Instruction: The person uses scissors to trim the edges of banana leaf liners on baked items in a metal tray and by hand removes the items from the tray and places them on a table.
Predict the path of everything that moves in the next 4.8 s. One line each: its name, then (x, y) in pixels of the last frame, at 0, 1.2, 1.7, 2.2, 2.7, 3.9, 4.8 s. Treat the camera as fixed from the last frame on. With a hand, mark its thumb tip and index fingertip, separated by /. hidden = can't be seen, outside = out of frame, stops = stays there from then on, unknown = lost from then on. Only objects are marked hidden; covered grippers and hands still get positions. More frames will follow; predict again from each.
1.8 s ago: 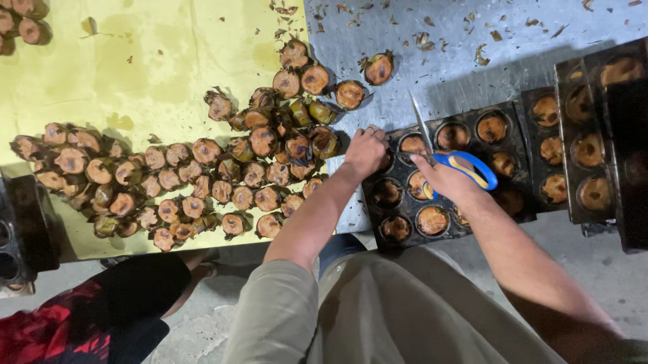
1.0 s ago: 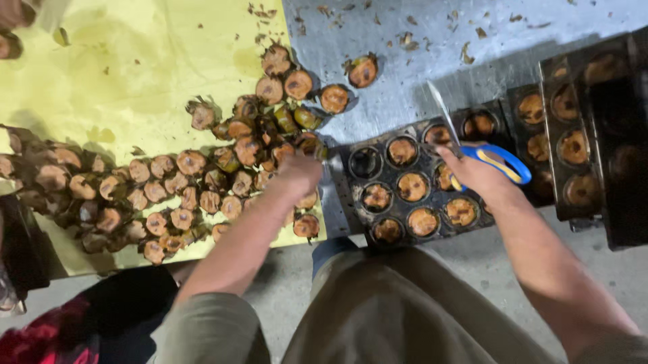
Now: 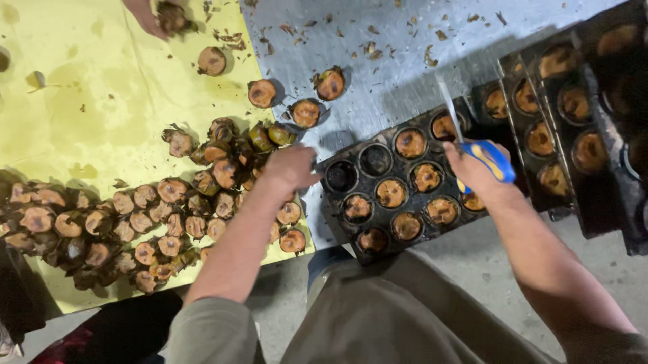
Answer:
blue-handled scissors: (468, 152) (471, 141) (473, 149) (469, 147) (461, 153) (456, 136) (455, 184)
dark twelve-cup metal tray: (409, 185) (410, 186) (402, 182) (402, 182) (402, 182) (402, 182) (389, 182)
leaf-lined baked cake: (446, 126) (446, 126) (434, 121) (434, 117) (413, 123) (398, 125) (300, 142)
leaf-lined baked cake: (426, 177) (426, 177) (426, 177) (426, 177) (426, 177) (426, 177) (406, 170)
left hand: (319, 181)/(315, 157) (408, 131)/(409, 104) (413, 110)/(416, 109) (411, 122)/(417, 103) (400, 115)/(407, 106) (394, 126)/(402, 111) (397, 175)/(401, 159)
right hand: (444, 147)/(456, 153) (455, 132)/(459, 139) (453, 135)/(455, 142) (450, 135)/(443, 149) (443, 139)/(434, 146) (432, 129)/(431, 141) (431, 179)/(439, 185)

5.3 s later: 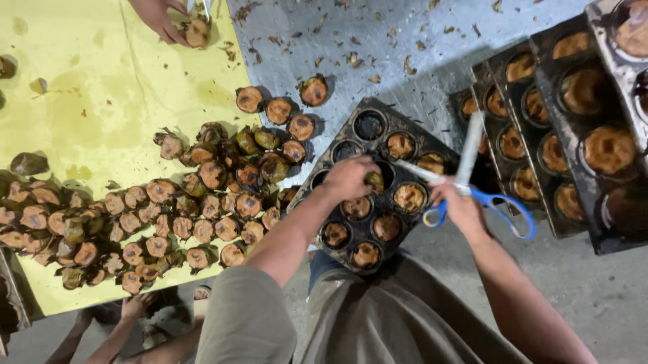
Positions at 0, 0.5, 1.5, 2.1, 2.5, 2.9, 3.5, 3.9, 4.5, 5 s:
blue-handled scissors: (468, 192) (431, 141) (397, 194) (375, 185) (372, 188) (387, 167) (381, 211) (367, 242) (375, 203) (392, 179)
dark twelve-cup metal tray: (370, 190) (367, 186) (352, 181) (345, 181) (345, 181) (345, 181) (337, 191) (342, 196) stops
leaf-lined baked cake: (356, 206) (356, 206) (356, 206) (356, 206) (356, 206) (332, 211) (268, 209) stops
leaf-lined baked cake: (335, 235) (335, 235) (335, 235) (335, 235) (335, 235) (335, 235) (335, 235) (335, 235) (328, 240) (325, 249)
left hand: (367, 186)/(377, 168) (373, 153)/(371, 127) (311, 209)/(302, 202) (322, 225)/(315, 217) (327, 222)/(320, 214) (331, 226)/(320, 203) (299, 245)/(288, 241) (326, 254)/(317, 252) (322, 257)/(305, 245) (324, 259)/(316, 251)
right hand: (440, 180)/(430, 187) (415, 141)/(423, 140) (373, 197)/(386, 197) (357, 194)/(373, 192) (355, 192)/(369, 190) (368, 178)/(370, 189) (361, 221)/(365, 220) (342, 246)/(357, 242) (355, 220)/(361, 225) (374, 197)/(379, 205)

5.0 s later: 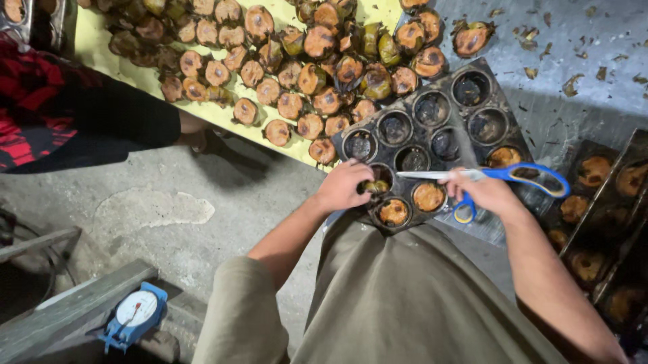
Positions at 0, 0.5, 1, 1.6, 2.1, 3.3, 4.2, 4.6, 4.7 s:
blue-handled scissors: (481, 176) (472, 209) (462, 209) (482, 212) (487, 223) (504, 242) (483, 248) (489, 275) (489, 274)
leaf-lined baked cake: (376, 186) (369, 106) (369, 106) (369, 106) (369, 106) hidden hidden hidden hidden
left hand: (369, 193)/(370, 181) (371, 182)/(368, 180) (390, 208)/(380, 205) (396, 217)/(392, 197) (402, 213)/(397, 198) (429, 186)/(434, 179) (426, 206)/(455, 191) (425, 198)/(434, 203) (423, 196)/(433, 204)
right hand: (450, 179)/(444, 190) (442, 204)/(444, 212) (428, 205)/(434, 211) (454, 208)/(449, 220) (458, 218)/(455, 228) (480, 226)/(476, 234) (461, 235)/(453, 239) (472, 256)/(457, 262) (474, 255)/(458, 263)

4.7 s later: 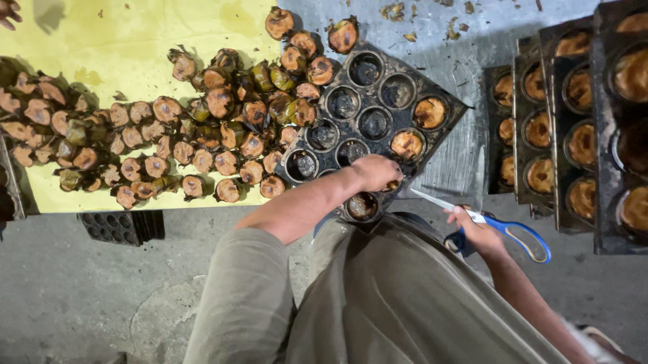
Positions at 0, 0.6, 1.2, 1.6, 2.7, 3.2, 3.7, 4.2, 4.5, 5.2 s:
blue-handled scissors: (481, 219) (462, 190) (431, 171) (420, 187) (398, 173) (432, 202) (408, 202) (391, 209) (385, 215) (385, 200)
dark twelve-cup metal tray: (364, 139) (364, 139) (352, 124) (335, 117) stops
leaf-lined baked cake: (391, 180) (387, 173) (380, 163) (375, 156) (376, 155) (374, 159) stops
left hand: (382, 181)/(396, 183) (382, 169)/(381, 151) (375, 159)/(377, 151) (375, 154)/(373, 149) (373, 150)/(372, 145) (374, 155)/(377, 143) (368, 156)/(371, 147) (365, 157)/(373, 149) (365, 161)/(377, 153) (364, 156)/(372, 148)
right hand: (457, 209)/(450, 222) (436, 188)/(433, 202) (408, 171)/(411, 188) (395, 177)/(399, 182) (384, 174)/(393, 184) (414, 191)/(410, 196) (385, 195)/(388, 186) (381, 203)/(374, 183) (377, 216)/(370, 186) (385, 197)/(370, 187)

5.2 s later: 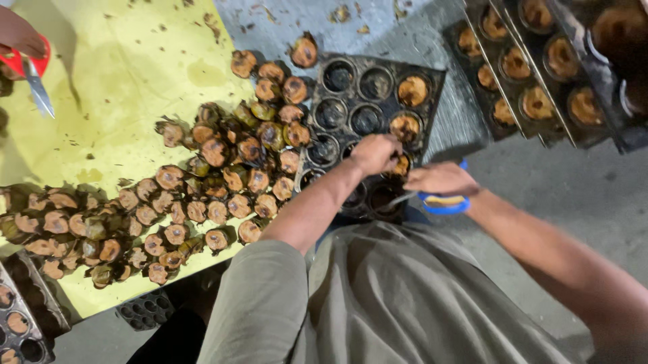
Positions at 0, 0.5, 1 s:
blue-handled scissors: (429, 198) (480, 175) (434, 150)
left hand: (391, 163)/(396, 153) (391, 168)/(394, 150) (389, 158)/(387, 143)
right hand: (428, 195)/(410, 191) (449, 176)/(448, 175) (415, 151)/(429, 168)

